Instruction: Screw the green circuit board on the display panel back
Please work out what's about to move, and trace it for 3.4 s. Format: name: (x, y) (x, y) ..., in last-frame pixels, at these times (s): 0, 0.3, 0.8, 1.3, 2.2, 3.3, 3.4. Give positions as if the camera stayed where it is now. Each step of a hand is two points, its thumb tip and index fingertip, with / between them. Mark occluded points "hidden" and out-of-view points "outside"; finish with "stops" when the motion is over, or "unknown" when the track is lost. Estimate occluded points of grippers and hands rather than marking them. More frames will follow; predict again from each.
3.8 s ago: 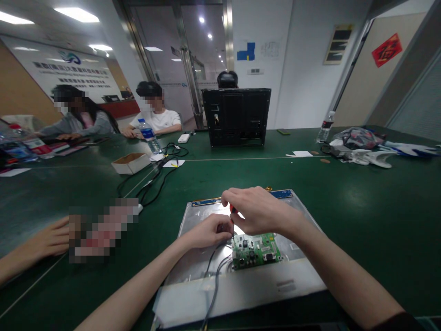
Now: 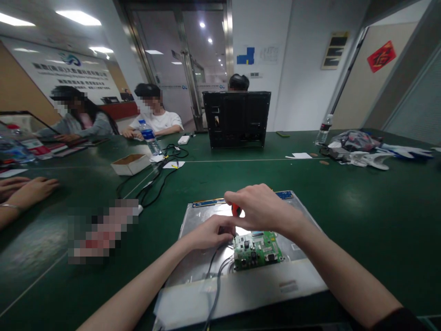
right hand: (226, 218)/(233, 211) (231, 223)/(230, 212) (226, 216)/(234, 210) (227, 211)/(235, 210) (229, 210)/(233, 207) (229, 213)/(233, 207) (234, 214)/(231, 207)

